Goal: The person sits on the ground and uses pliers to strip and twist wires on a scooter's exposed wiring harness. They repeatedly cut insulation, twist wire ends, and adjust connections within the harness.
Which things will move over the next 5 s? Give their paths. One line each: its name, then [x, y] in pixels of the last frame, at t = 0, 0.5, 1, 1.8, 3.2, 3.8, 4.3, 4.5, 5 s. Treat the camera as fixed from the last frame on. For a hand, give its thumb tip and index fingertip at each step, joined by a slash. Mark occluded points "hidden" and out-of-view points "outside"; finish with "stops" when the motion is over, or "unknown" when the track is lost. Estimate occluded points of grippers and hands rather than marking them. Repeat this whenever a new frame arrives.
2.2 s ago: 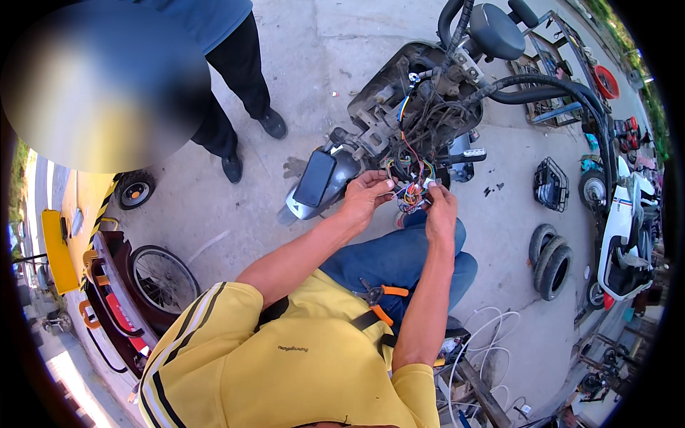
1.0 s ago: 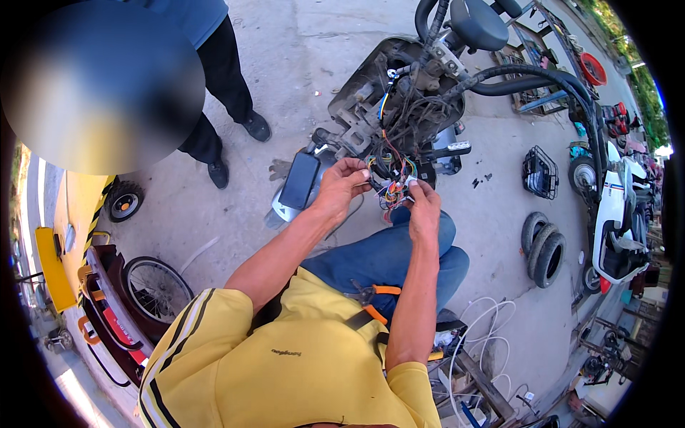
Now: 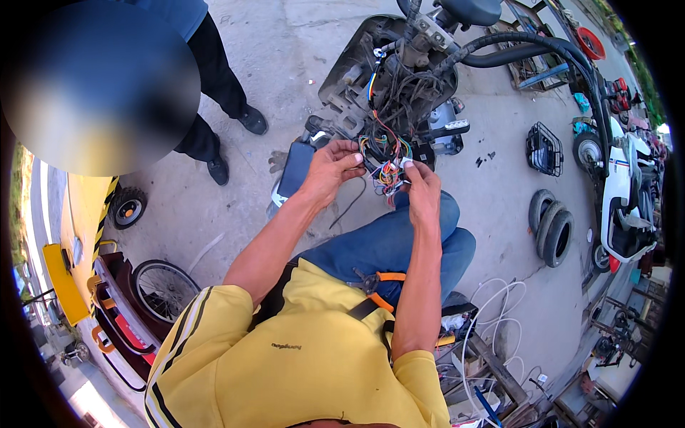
left hand: [358, 153]/[358, 148] [356, 154]/[353, 148] [356, 162]/[346, 148] [370, 175]/[368, 169] [362, 167]/[358, 167] [363, 171]/[361, 169] [358, 169]/[359, 163] [353, 171]/[354, 170] [370, 176]/[366, 171]
right hand: [409, 161]/[402, 161] [406, 161]/[399, 162] [402, 161]/[400, 162] [395, 164]/[399, 163] [376, 191]/[385, 186] [399, 186]/[397, 186] [415, 192]/[408, 184] [417, 191]/[410, 184] [386, 179]/[385, 173]

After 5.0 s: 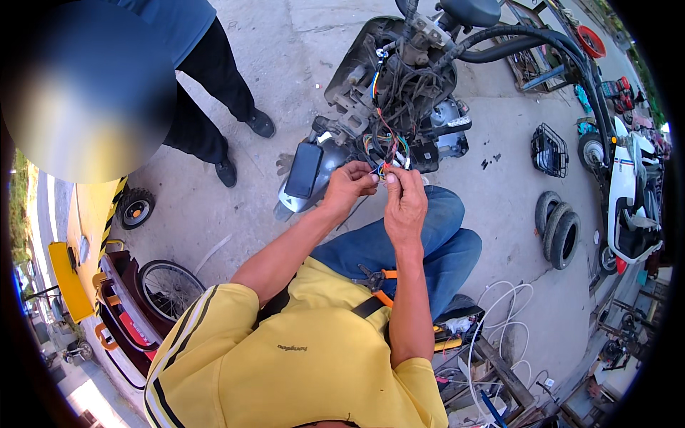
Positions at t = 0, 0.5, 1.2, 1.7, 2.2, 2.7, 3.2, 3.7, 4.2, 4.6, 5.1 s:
multicolored wiring harness with connectors: [386, 160] [386, 156] [385, 149] [381, 148] [384, 161] [387, 164] [389, 163] [387, 165] [392, 166] [391, 164] [382, 162]
left hand: [375, 175]/[372, 170] [367, 163]/[367, 162] [361, 152]/[362, 152] [357, 148]/[360, 147] [345, 143]/[353, 145] [361, 146]/[364, 151] [357, 145]/[364, 148] [355, 148]/[358, 151] [388, 186]/[383, 178] [381, 177]/[376, 176] [360, 166]/[357, 169]
right hand: [391, 175]/[389, 169] [383, 173]/[385, 168] [374, 167]/[377, 161] [375, 161]/[375, 156] [352, 179]/[355, 172] [419, 196]/[421, 195] [438, 195]/[440, 193] [428, 192]/[429, 191] [423, 193]/[425, 190] stops

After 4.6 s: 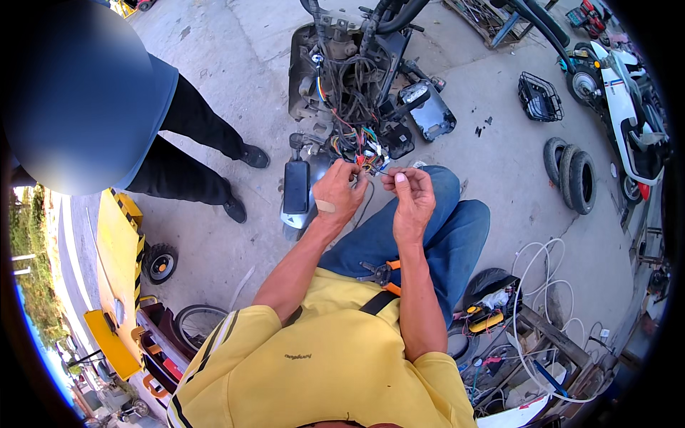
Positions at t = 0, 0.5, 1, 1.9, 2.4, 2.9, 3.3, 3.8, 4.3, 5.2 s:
left hand: [361, 173]/[355, 173] [340, 168]/[338, 172] [342, 174]/[340, 177] [368, 168]/[369, 159] [364, 170]/[364, 165] [362, 171]/[362, 166] [360, 169]/[359, 166] [355, 173]/[354, 170] [358, 177]/[355, 173] [361, 167]/[365, 161]
right hand: [401, 174]/[401, 171] [406, 170]/[406, 169] [374, 177]/[373, 175] [380, 168]/[379, 167] [391, 159]/[393, 158] [371, 185]/[373, 182] [373, 187]/[375, 183] [375, 185]/[377, 181] [377, 183]/[378, 180] [377, 168]/[377, 160]

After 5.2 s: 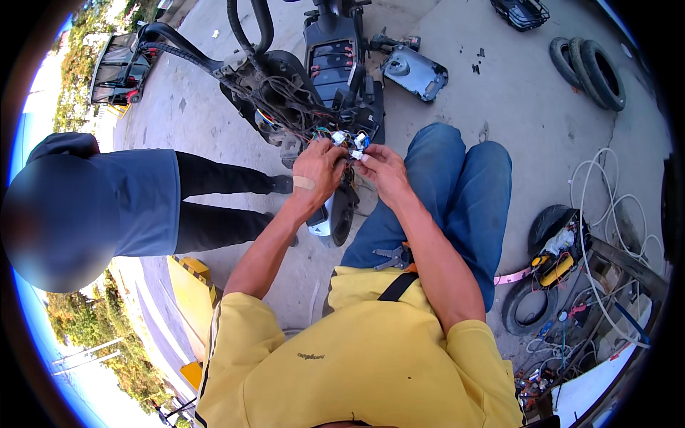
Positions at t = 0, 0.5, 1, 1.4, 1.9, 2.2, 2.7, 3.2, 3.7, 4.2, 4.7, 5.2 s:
left hand: [342, 162]/[342, 155] [342, 176]/[341, 169] [342, 174]/[339, 169] [345, 176]/[343, 171] [347, 176]/[345, 170] [346, 175]/[343, 168] [341, 155]/[334, 148] [335, 148]/[330, 147] [348, 145]/[339, 145] [325, 137]/[330, 142] [337, 140]/[335, 135] [342, 152]/[341, 141]
right hand: [364, 154]/[365, 147] [360, 155]/[367, 143] [365, 154]/[373, 143] [347, 149]/[346, 129] [346, 137]/[347, 131] [341, 137]/[347, 134] [342, 142]/[346, 136] [361, 148]/[360, 138] [363, 149]/[360, 141] [344, 148]/[343, 140] [350, 143]/[352, 137] [354, 145]/[355, 143]

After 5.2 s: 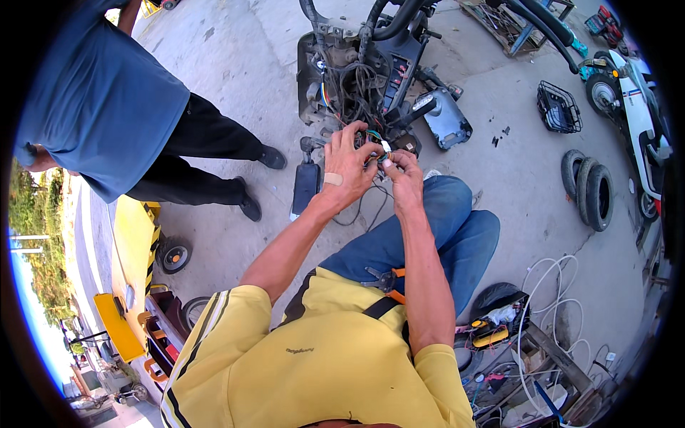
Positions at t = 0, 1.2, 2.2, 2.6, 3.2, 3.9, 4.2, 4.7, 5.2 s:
orange-handled wire stripper pliers: hidden hidden [390, 280] [388, 280] [413, 240] [384, 197] [381, 196] stops
left hand: [372, 163]/[378, 154] [372, 176]/[381, 168] [370, 175]/[365, 169] [369, 174]/[364, 169] [375, 174]/[370, 169] [367, 169]/[366, 165] stops
right hand: [383, 162]/[383, 161] [391, 156]/[388, 158] [395, 272]/[414, 238] [397, 302]/[411, 266] [403, 257]/[402, 239] [381, 216]/[395, 204] [378, 213]/[392, 201] [375, 210]/[386, 204] [375, 211]/[388, 198]

